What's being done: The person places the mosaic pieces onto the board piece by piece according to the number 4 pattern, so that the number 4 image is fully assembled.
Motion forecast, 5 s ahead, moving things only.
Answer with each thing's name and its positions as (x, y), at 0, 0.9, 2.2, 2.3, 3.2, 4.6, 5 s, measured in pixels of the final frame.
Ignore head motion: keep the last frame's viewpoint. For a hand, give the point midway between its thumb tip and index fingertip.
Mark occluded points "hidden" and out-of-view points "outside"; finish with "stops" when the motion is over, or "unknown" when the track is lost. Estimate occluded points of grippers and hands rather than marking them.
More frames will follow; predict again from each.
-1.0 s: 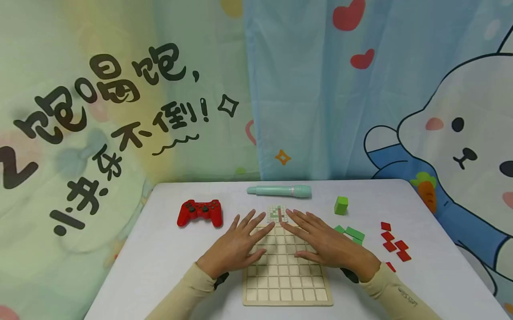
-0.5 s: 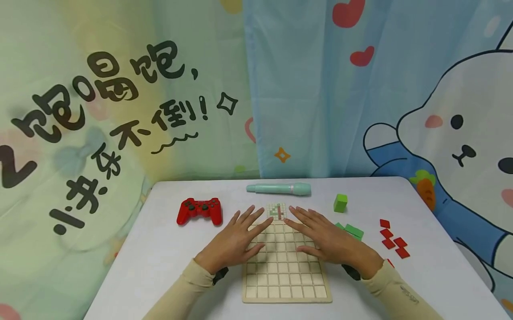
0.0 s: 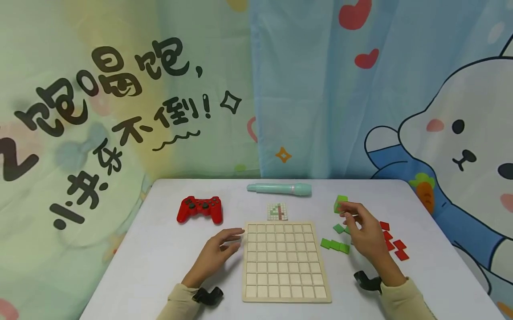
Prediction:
green square tile: (338, 228) (338, 228) (320, 221) (313, 221) (288, 227) stops
left hand: (250, 234) (255, 247) (256, 240) stops
right hand: (344, 206) (343, 227) (325, 221) (318, 221) (294, 227) (363, 227) (364, 232)

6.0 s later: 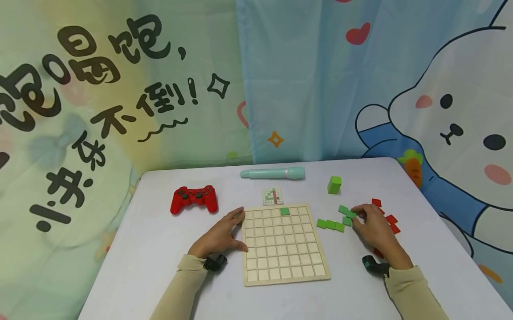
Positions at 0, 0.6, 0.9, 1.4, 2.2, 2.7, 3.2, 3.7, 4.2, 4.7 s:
green square tile: (351, 214) (316, 209) (285, 218) (276, 219) stops
lime green square tile: (321, 223) (321, 223) (321, 223) (321, 223) (321, 223) (321, 223) (321, 223) (321, 222) (320, 221) (299, 220)
right hand: (356, 214) (320, 209) (291, 216) (282, 218) (286, 213) (331, 206) (325, 219) (326, 220) (324, 220) (304, 221)

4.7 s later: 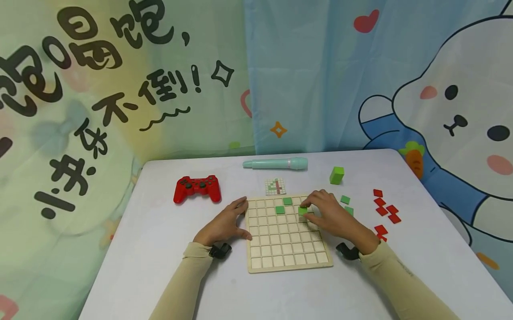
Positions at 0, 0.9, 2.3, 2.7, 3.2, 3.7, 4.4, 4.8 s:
lime green square tile: (303, 211) (274, 218) stops
right hand: (308, 211) (278, 220) (334, 201) (342, 207) (343, 212) (343, 215) (343, 214) (337, 211)

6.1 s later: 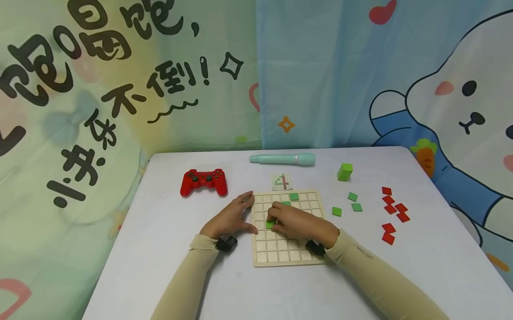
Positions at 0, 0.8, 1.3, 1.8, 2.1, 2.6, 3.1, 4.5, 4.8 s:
green square tile: (357, 207) (357, 207) (357, 207) (357, 207) (357, 206) (357, 207) (357, 206) (277, 232) (272, 233)
right hand: (276, 225) (283, 214) (349, 195) (362, 201) (362, 203) (362, 205) (362, 207) (282, 232) (278, 234)

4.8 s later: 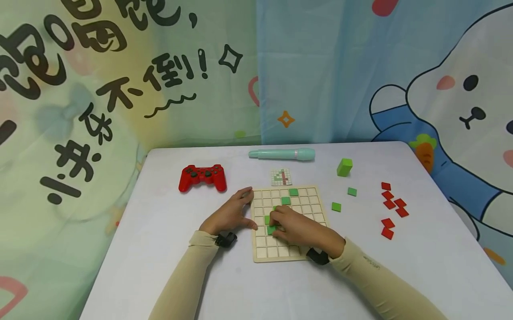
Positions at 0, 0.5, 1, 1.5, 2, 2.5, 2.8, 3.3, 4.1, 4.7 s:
lime green square tile: (336, 206) (336, 206) (336, 206) (336, 206) (336, 206) (337, 207) (337, 206) (332, 204) (287, 227) (280, 229)
right hand: (278, 230) (276, 230) (310, 201) (349, 194) (347, 202) (344, 207) (345, 207) (340, 206) (295, 227) (289, 230)

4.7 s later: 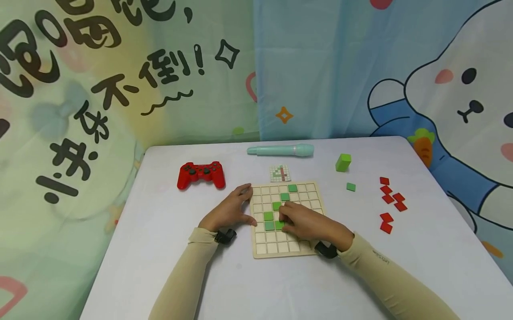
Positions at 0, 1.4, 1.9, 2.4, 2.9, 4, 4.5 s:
green square tile: (351, 187) (351, 187) (352, 187) (351, 187) (337, 192) (291, 225) (290, 225)
right hand: (288, 226) (365, 176) (358, 186) (357, 187) (343, 192) (299, 225) (296, 226)

